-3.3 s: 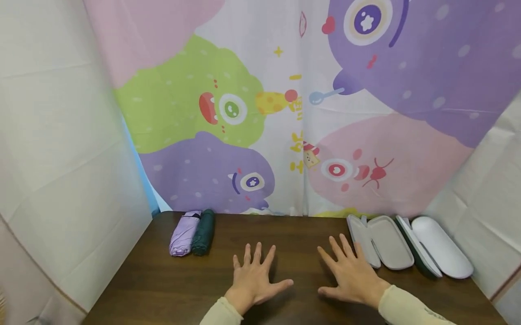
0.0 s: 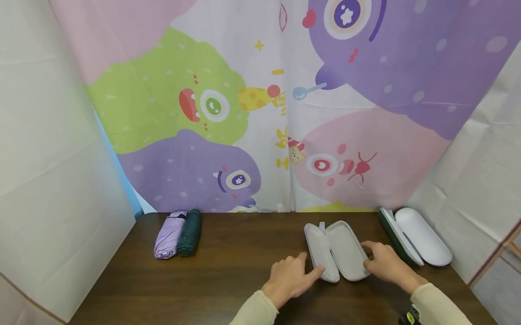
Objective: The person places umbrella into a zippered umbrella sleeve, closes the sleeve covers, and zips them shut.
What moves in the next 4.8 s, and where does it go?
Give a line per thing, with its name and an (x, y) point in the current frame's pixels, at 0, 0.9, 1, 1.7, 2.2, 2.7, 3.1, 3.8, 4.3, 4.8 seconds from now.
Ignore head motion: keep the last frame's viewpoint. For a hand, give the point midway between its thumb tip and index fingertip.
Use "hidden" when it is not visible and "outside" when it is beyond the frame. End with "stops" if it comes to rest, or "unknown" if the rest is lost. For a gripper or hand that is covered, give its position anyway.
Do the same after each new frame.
lilac zippered umbrella case: (336, 251) (320, 257) (317, 257) (305, 263) (298, 266) (292, 270) (288, 272) (285, 279) (282, 284) (280, 286)
left hand: (310, 258) (290, 264) (289, 265) (273, 270) (267, 264) (261, 256) (258, 260) (254, 263) (255, 267) (250, 263)
right hand: (356, 248) (336, 254) (335, 255) (324, 265) (318, 268) (313, 272) (309, 273) (301, 255) (298, 250) (296, 252)

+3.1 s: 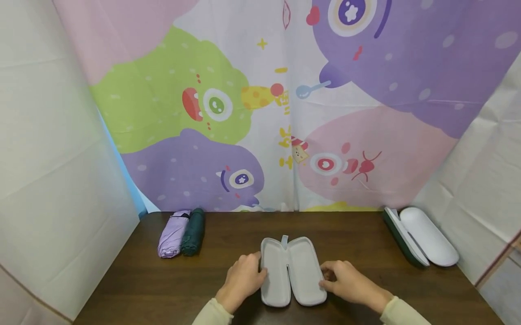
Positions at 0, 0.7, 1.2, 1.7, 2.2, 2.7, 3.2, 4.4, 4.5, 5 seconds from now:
lilac zippered umbrella case: (291, 272) (288, 278) (285, 284) (284, 285) (282, 285) (281, 286) stops
left hand: (262, 259) (258, 262) (258, 267) (254, 263) (252, 262) (247, 259) (217, 243) (167, 228) (168, 229) (172, 231)
right hand: (313, 273) (305, 254) (301, 250) (299, 252) stops

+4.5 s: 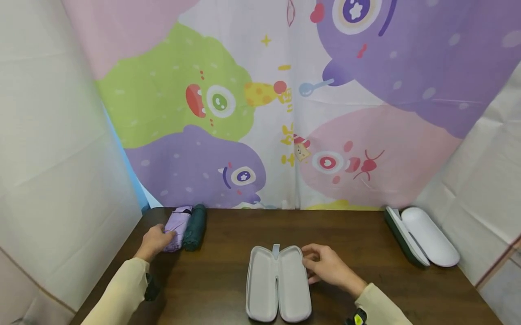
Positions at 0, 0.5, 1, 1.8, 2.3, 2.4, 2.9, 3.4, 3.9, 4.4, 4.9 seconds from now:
lilac folded umbrella: (177, 228) (177, 228) (177, 230) (178, 229) (178, 229) (178, 229) (177, 233) (174, 239) (173, 240) (167, 248) (165, 246)
left hand: (170, 225) (174, 227) (175, 229) (176, 229) (172, 228) (172, 228) (173, 232) (171, 235) (170, 237) (166, 245) (165, 244)

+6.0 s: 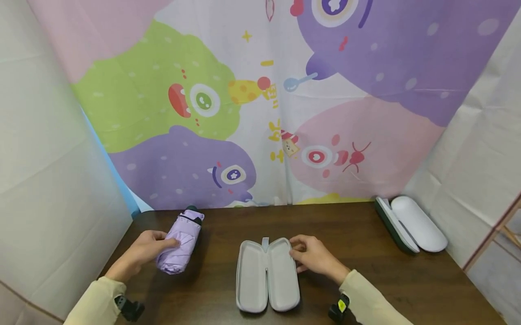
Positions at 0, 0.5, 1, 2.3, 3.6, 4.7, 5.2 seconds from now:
lilac folded umbrella: (180, 242) (190, 243) (198, 243) (219, 248) (234, 261) (241, 270) (244, 270)
left hand: (179, 239) (188, 240) (195, 240) (216, 246) (230, 258) (236, 267) (241, 267)

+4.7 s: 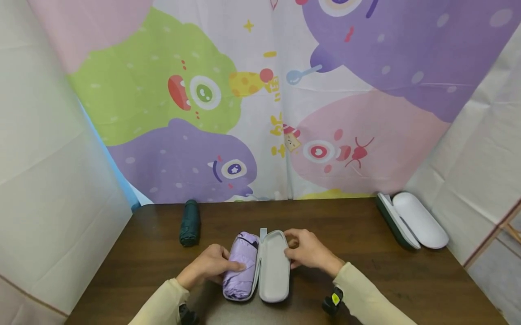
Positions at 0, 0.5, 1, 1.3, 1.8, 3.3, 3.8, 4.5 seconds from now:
lilac folded umbrella: (242, 265) (245, 266) (247, 267) (246, 267) (253, 268) stops
left hand: (237, 263) (241, 262) (239, 258) (239, 260) (234, 261) (237, 265) (240, 257) (247, 259)
right hand: (280, 239) (280, 237) (280, 237) (280, 237) (280, 236) (277, 239) (280, 243) (283, 253)

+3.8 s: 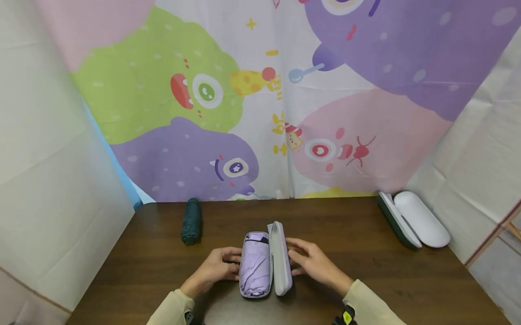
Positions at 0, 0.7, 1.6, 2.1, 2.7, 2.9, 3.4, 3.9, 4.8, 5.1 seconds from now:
left hand: (242, 256) (249, 257) (250, 257) (249, 251) (253, 250) (254, 251) (253, 247) (260, 247) (267, 258) (267, 258)
right hand: (282, 242) (284, 251) (279, 253) (276, 255) (274, 257) (274, 257) (274, 257) (275, 249) (277, 255) (279, 257)

